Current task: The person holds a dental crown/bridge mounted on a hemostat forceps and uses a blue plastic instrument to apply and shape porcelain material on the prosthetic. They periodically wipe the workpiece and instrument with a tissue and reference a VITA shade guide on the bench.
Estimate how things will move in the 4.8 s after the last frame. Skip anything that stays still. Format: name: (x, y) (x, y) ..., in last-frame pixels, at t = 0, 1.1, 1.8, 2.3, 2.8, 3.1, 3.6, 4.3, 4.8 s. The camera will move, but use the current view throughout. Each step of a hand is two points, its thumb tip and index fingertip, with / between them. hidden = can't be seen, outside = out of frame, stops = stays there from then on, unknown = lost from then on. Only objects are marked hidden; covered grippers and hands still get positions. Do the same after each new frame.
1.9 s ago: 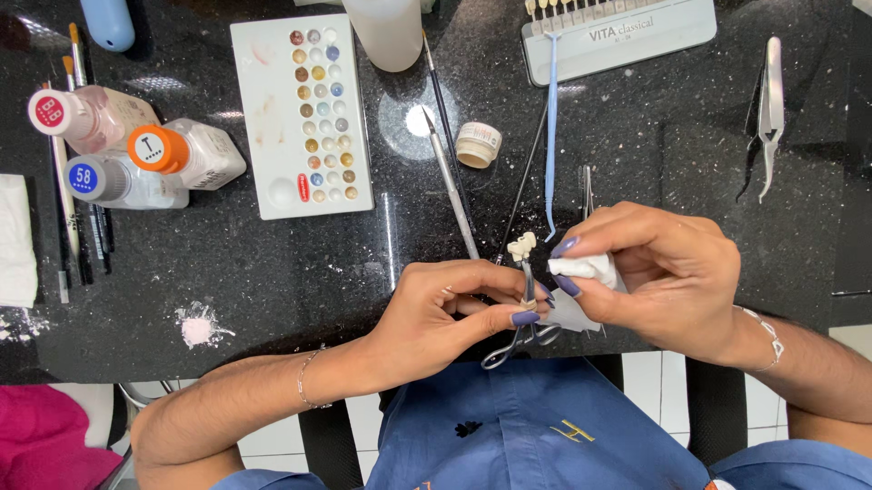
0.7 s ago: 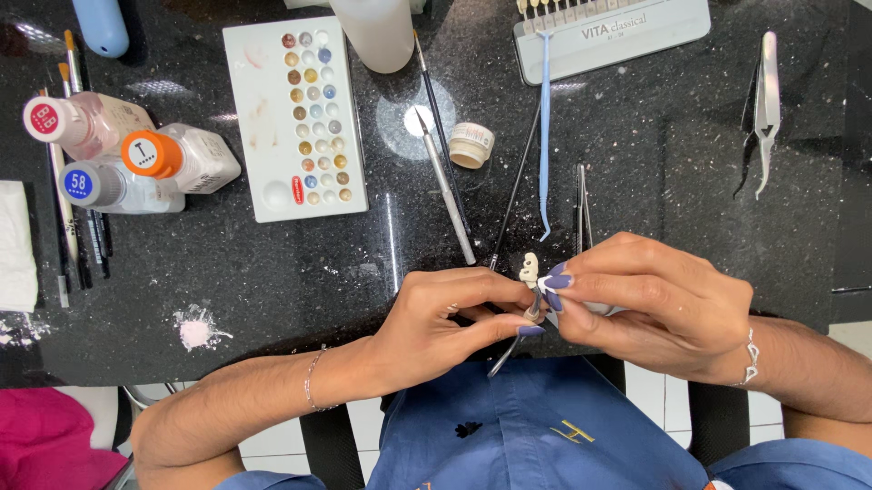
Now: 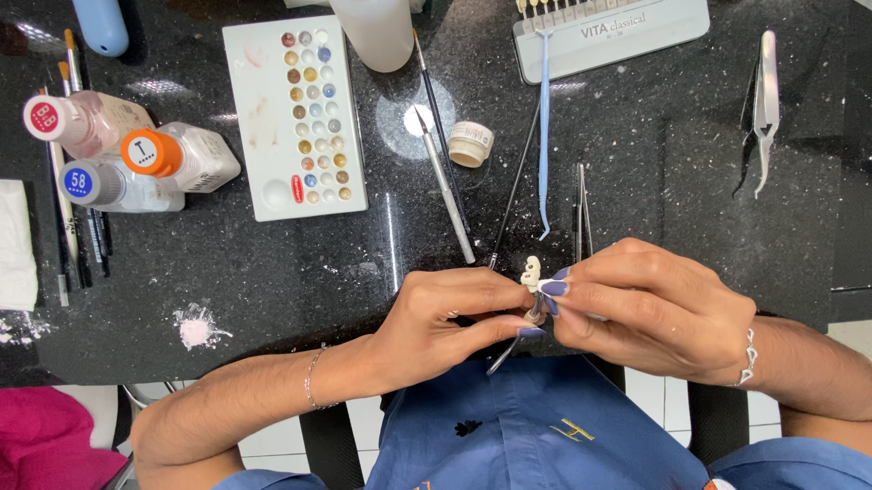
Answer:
metal hemostat forceps with dental bridge: (534, 314) (533, 319) (535, 321) (535, 324) (535, 324) (537, 323) (534, 326) (535, 329) (532, 334)
crumpled white tissue: (549, 287) (550, 286) (563, 283) (564, 283) (568, 283) (573, 284) (570, 285) stops
left hand: (520, 329)/(531, 301) (520, 334)/(529, 305) (522, 335)/(535, 302) (524, 339)/(534, 306) (523, 339)/(534, 311) (524, 338)/(534, 307) (522, 342)/(532, 309) stops
right hand: (557, 316)/(566, 289) (555, 319)/(563, 295) (556, 319)/(567, 294) (552, 321)/(569, 296) (555, 322)/(567, 298) (559, 318)/(572, 297) (556, 322)/(574, 302) (555, 322)/(576, 305) (549, 330)/(568, 312)

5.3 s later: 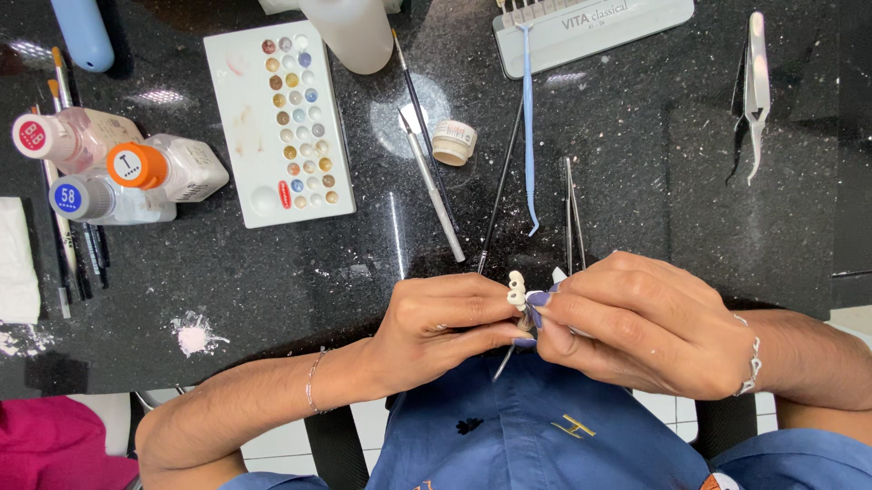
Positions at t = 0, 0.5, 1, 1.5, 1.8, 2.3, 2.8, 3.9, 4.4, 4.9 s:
metal hemostat forceps with dental bridge: (525, 324) (526, 326) (527, 327) (526, 329) (524, 330) (524, 329) (524, 331) (483, 294) (478, 280) (495, 306)
crumpled white tissue: (557, 279) (560, 278) (564, 280) (561, 279) (559, 281) (560, 282) (564, 278) (581, 316) (588, 317) (550, 277)
left hand: (516, 340)/(522, 307) (516, 338)/(529, 306) (515, 339)/(528, 307) (515, 341)/(528, 308) (512, 342)/(525, 308) (512, 340)/(525, 310) (513, 342)/(527, 312) (480, 298)/(497, 296) (464, 274)/(481, 257) (477, 295)/(499, 289)
right hand: (538, 318)/(557, 300) (541, 315)/(559, 299) (543, 325)/(558, 304) (540, 328)/(555, 303) (537, 325)/(556, 304) (538, 328)/(554, 307) (548, 322)/(565, 302) (573, 263)/(553, 235) (572, 253)/(555, 231) (542, 263)/(537, 228)

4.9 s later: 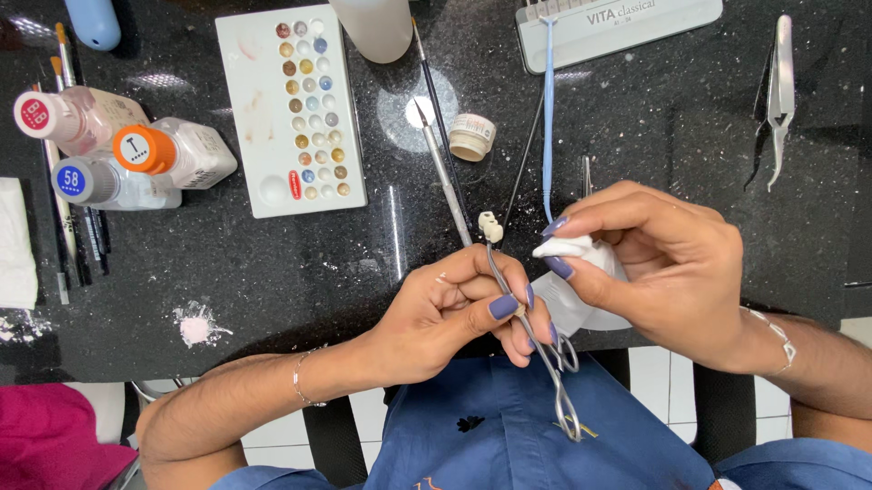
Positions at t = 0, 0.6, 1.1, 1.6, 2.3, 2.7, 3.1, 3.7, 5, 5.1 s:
metal hemostat forceps with dental bridge: (519, 310) (533, 332) (522, 335) (514, 339) (518, 348) (520, 354) stops
crumpled white tissue: (578, 283) (575, 277) (585, 279) (590, 275) (534, 275) (528, 280) (527, 283) stops
left hand: (501, 299)/(522, 293) (521, 315)/(544, 323) (508, 309)/(522, 333) (504, 313)/(521, 333) (510, 322)/(525, 353) (521, 330)/(527, 362) (522, 334)/(528, 364) stops
right hand: (569, 268)/(567, 231) (548, 278)/(552, 245) (555, 274)/(563, 243) (585, 276)/(585, 246) (546, 297)/(561, 271) (545, 311)/(556, 279) (545, 323)/(549, 284) (546, 316)/(552, 282) (546, 324)/(554, 291) (548, 324)/(556, 291)

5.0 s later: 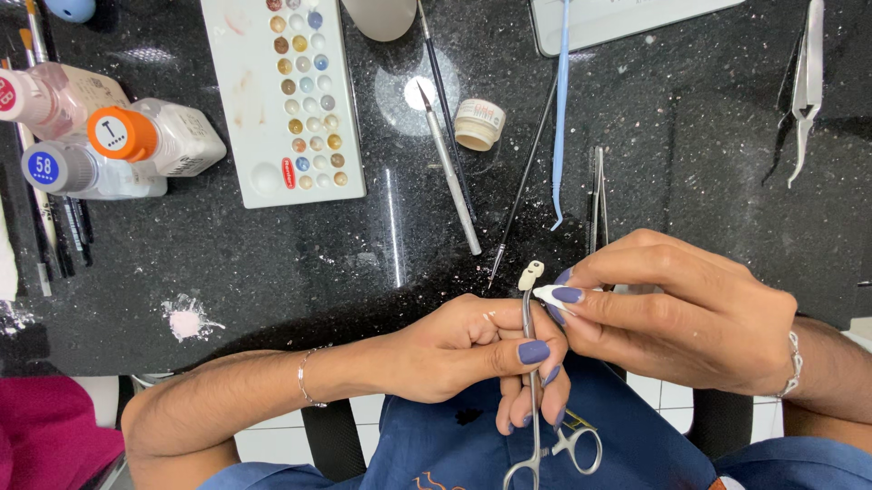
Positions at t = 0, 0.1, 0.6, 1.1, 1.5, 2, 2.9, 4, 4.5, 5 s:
metal hemostat forceps with dental bridge: (533, 369) (533, 368) (535, 370) (535, 370) (534, 369) (535, 368) (514, 379) (513, 384) (522, 389) (527, 388)
crumpled white tissue: (546, 294) (546, 293) (548, 292) (548, 295) (547, 294) (548, 289) (582, 307) (564, 310) (569, 293) (561, 304)
left hand: (534, 344)/(538, 375) (535, 344)/(539, 375) (538, 346)/(539, 378) (540, 346)/(540, 378) (536, 344)/(540, 375) (539, 344)/(540, 375) (511, 349)/(516, 388) (512, 359)/(517, 394) (522, 360)/(513, 401) (525, 360)/(526, 399)
right hand: (561, 331)/(573, 298) (564, 332)/(576, 299) (562, 330)/(577, 294) (563, 339)/(573, 298) (560, 334)/(574, 296) (564, 326)/(578, 292) (592, 309)/(581, 279) (580, 321)/(560, 290) (585, 306)/(606, 256) (581, 309)/(637, 267)

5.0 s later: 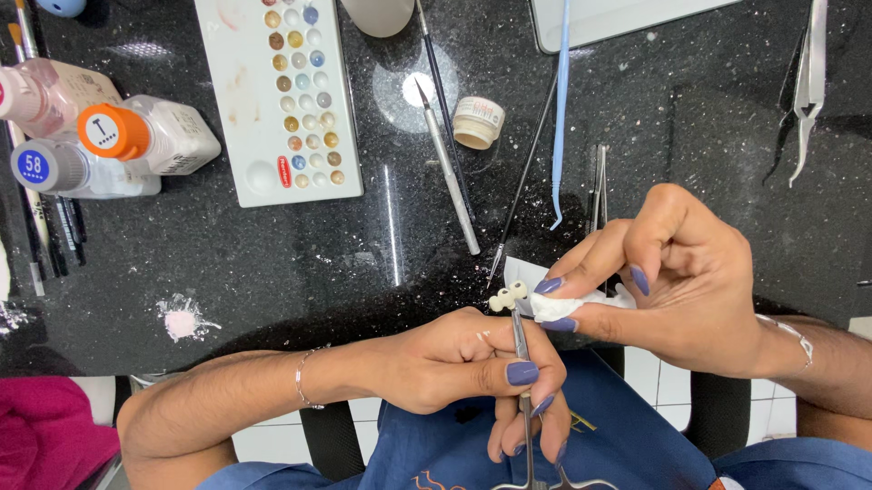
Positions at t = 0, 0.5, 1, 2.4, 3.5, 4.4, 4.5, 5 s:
left hand: (524, 362)/(525, 401) (525, 362)/(527, 399) (526, 365)/(527, 405) (529, 369)/(529, 407) (536, 374)/(536, 411) (543, 367)/(542, 406) (545, 370)/(542, 407) (542, 363)/(541, 400)
right hand: (582, 310)/(639, 268) (582, 309)/(650, 282) (587, 317)/(659, 296) (581, 313)/(669, 300) (581, 318)/(675, 319) (571, 322)/(666, 334) (572, 327)/(667, 336) (567, 321)/(663, 332)

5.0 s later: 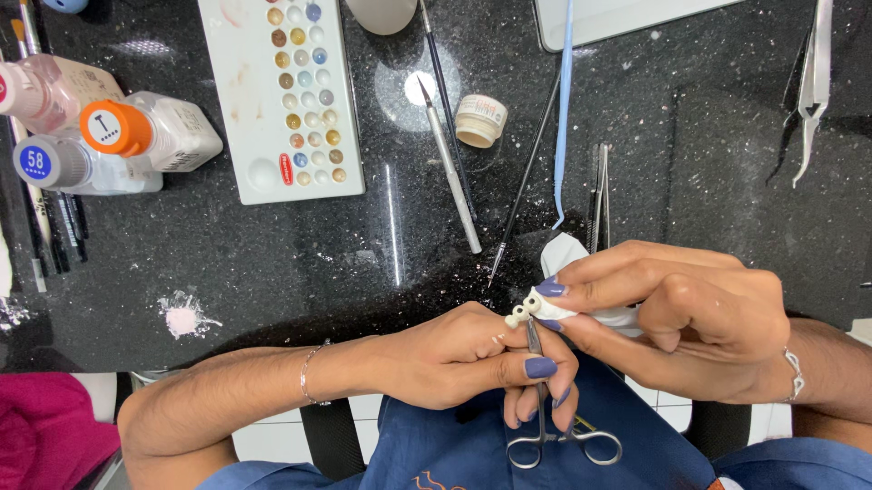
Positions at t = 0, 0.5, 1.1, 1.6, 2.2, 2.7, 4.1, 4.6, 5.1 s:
metal hemostat forceps with dental bridge: (540, 384) (544, 379) (545, 375) (541, 368) (543, 374) (540, 374) (524, 364) (527, 361) (511, 339)
crumpled white tissue: (560, 308) (568, 308) (571, 306) (588, 289) (579, 300) (582, 312) (557, 317) (566, 312) (566, 290)
left hand: (545, 362)/(543, 399) (547, 357)/(555, 382) (546, 352)/(575, 380) (552, 343)/(595, 368) (546, 348)/(579, 387) (546, 349)/(577, 387) (537, 338)/(555, 361) (538, 340)/(551, 364) (526, 316)/(546, 329)
right hand: (571, 320)/(668, 333) (571, 325)/(674, 339) (567, 323)/(672, 339) (594, 313)/(683, 316) (606, 303)/(667, 267) (609, 310)/(675, 265) (585, 324)/(670, 310) (594, 314)/(680, 304) (595, 296)/(670, 283)

